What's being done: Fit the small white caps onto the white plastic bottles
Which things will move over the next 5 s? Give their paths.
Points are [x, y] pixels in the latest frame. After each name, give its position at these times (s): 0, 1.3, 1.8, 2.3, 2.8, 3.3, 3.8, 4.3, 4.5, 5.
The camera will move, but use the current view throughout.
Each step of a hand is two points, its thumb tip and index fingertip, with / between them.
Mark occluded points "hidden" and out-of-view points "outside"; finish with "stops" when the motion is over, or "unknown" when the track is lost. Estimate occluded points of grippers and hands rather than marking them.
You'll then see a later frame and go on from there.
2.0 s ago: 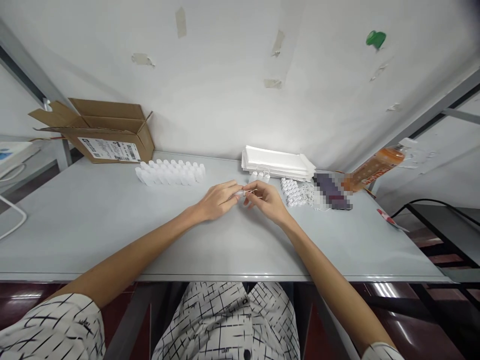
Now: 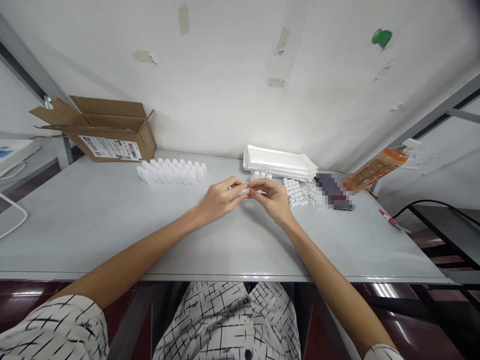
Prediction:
left hand: [246, 194]/[248, 189] [244, 190]/[248, 184] [244, 190]/[247, 185] [240, 191]/[249, 189] [245, 191]/[248, 191] [247, 192]/[247, 197] [247, 195]/[245, 201] [243, 197]/[243, 198] [243, 197]/[241, 198] [246, 187]/[247, 184]
right hand: [248, 190]/[249, 187] [252, 187]/[252, 186] [249, 190]/[245, 188] [250, 189]/[248, 190] [250, 190]/[244, 190] [249, 193]/[243, 192] [251, 194]/[244, 194] [249, 192]/[245, 194] [249, 191]/[245, 194] [264, 178]/[258, 175]

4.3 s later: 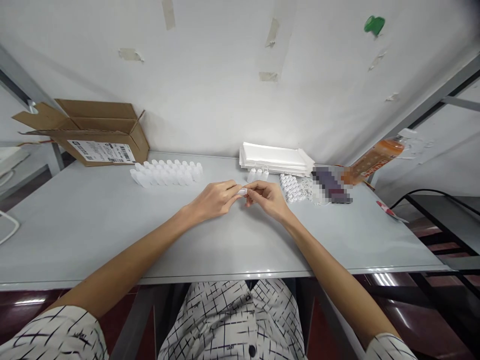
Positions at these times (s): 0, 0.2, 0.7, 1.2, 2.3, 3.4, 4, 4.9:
small white plastic bottle: [241, 192] [242, 192] [236, 183] [239, 185] [233, 186] [236, 199] stops
left hand: [240, 195]/[241, 196] [240, 195]/[239, 196] [242, 185]/[243, 182] [242, 187]/[239, 190] [243, 193]/[242, 185] [239, 202]/[228, 204] [236, 202]/[234, 206] [235, 202]/[232, 207]
right hand: [245, 190]/[242, 193] [245, 189]/[242, 192] [260, 175]/[254, 172] [296, 177]/[296, 186] [282, 197]/[286, 205] [247, 200]/[247, 195] [241, 203]/[241, 199] [241, 200]/[244, 208]

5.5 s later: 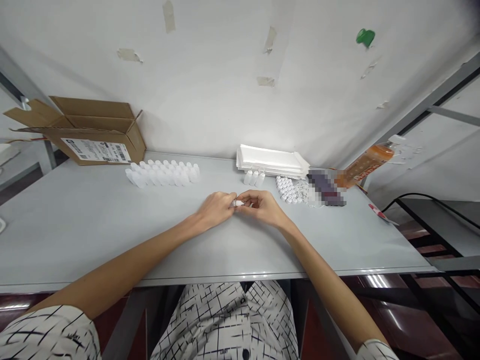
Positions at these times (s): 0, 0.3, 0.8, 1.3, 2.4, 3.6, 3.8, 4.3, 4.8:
right hand: [237, 207]/[236, 204] [238, 205]/[233, 203] [237, 202]/[239, 206] [236, 203]/[240, 214] [234, 207]/[235, 205] [237, 201]/[238, 203] [236, 201]/[237, 202] [234, 194]/[242, 207] [237, 198]/[239, 206]

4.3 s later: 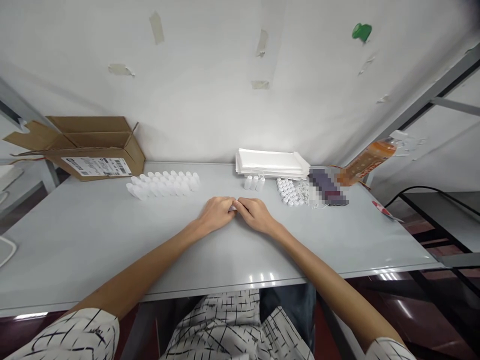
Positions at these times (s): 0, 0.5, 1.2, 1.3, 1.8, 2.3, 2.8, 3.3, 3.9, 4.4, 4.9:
small white cap: [235, 203] [240, 205] [232, 198] [233, 196] [233, 197] [240, 203] [244, 204] stops
left hand: [232, 208]/[228, 214] [236, 209]/[234, 215] [242, 204]/[234, 208] [244, 204]/[236, 208] [246, 202]/[237, 207] [250, 209]/[242, 209] [246, 204]/[246, 208] [246, 204]/[244, 210] [246, 206]/[244, 211] stops
right hand: [235, 202]/[243, 214] [237, 207]/[240, 213] [242, 212]/[241, 207] [241, 213]/[240, 209] [246, 210]/[245, 207] [252, 206]/[250, 205] [253, 204]/[252, 204] [252, 205]/[251, 206] [249, 207]/[251, 209] [247, 210]/[249, 213] [244, 210]/[247, 215]

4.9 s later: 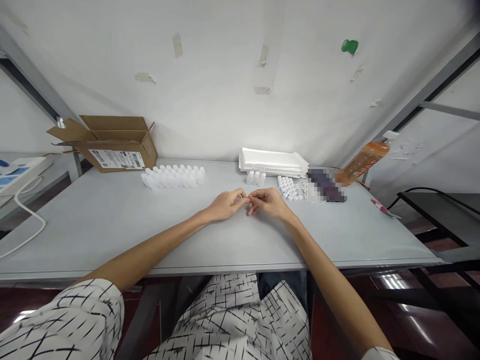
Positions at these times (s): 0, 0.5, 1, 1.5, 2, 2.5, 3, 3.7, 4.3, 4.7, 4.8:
small white plastic bottle: [242, 199] [241, 185] [236, 184] [231, 179] [242, 176] stops
small white cap: [245, 197] [244, 182] [238, 181] [233, 176] [243, 172] stops
left hand: [248, 199]/[245, 203] [244, 189]/[244, 179] [240, 188]/[238, 182] [237, 183]/[232, 180] [244, 181]/[242, 177] [242, 182]/[244, 176] [237, 183]/[240, 175] [196, 173]/[197, 173] [197, 174]/[193, 176] [203, 177]/[199, 178] [210, 178]/[204, 179]
right hand: [246, 198]/[248, 204] [261, 184]/[257, 188] [260, 193]/[255, 196] [260, 194]/[254, 197] [261, 191]/[260, 199] [259, 191]/[262, 201] [258, 190]/[261, 201] [257, 192]/[259, 199] [258, 192]/[258, 199] [257, 192]/[260, 200] [259, 190]/[262, 201]

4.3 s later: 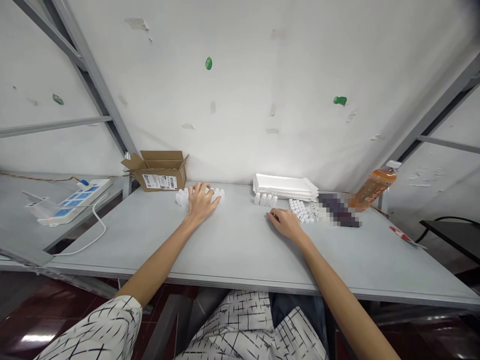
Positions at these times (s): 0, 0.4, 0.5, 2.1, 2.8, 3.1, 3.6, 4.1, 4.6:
small white plastic bottle: hidden [215, 198] [220, 199] [238, 210] [247, 214] [245, 216] [245, 217] [245, 215] [244, 213]
thin white plastic strap piece: hidden hidden hidden [326, 201] [259, 209] [256, 210] [254, 210] stops
left hand: [218, 195]/[215, 197] [223, 198]/[220, 198] [229, 199]/[225, 199] [246, 209]/[246, 206] [249, 213]/[255, 211] [247, 216]/[252, 212] [246, 218]/[252, 214] [248, 215]/[251, 212] [247, 213]/[251, 210]
right hand: [270, 213]/[271, 219] [270, 213]/[272, 221] [271, 211]/[274, 222] [326, 199]/[324, 202] [255, 213]/[254, 215] [252, 214]/[252, 217] [251, 214]/[251, 216] [255, 213]/[251, 213] [250, 218]/[246, 217]

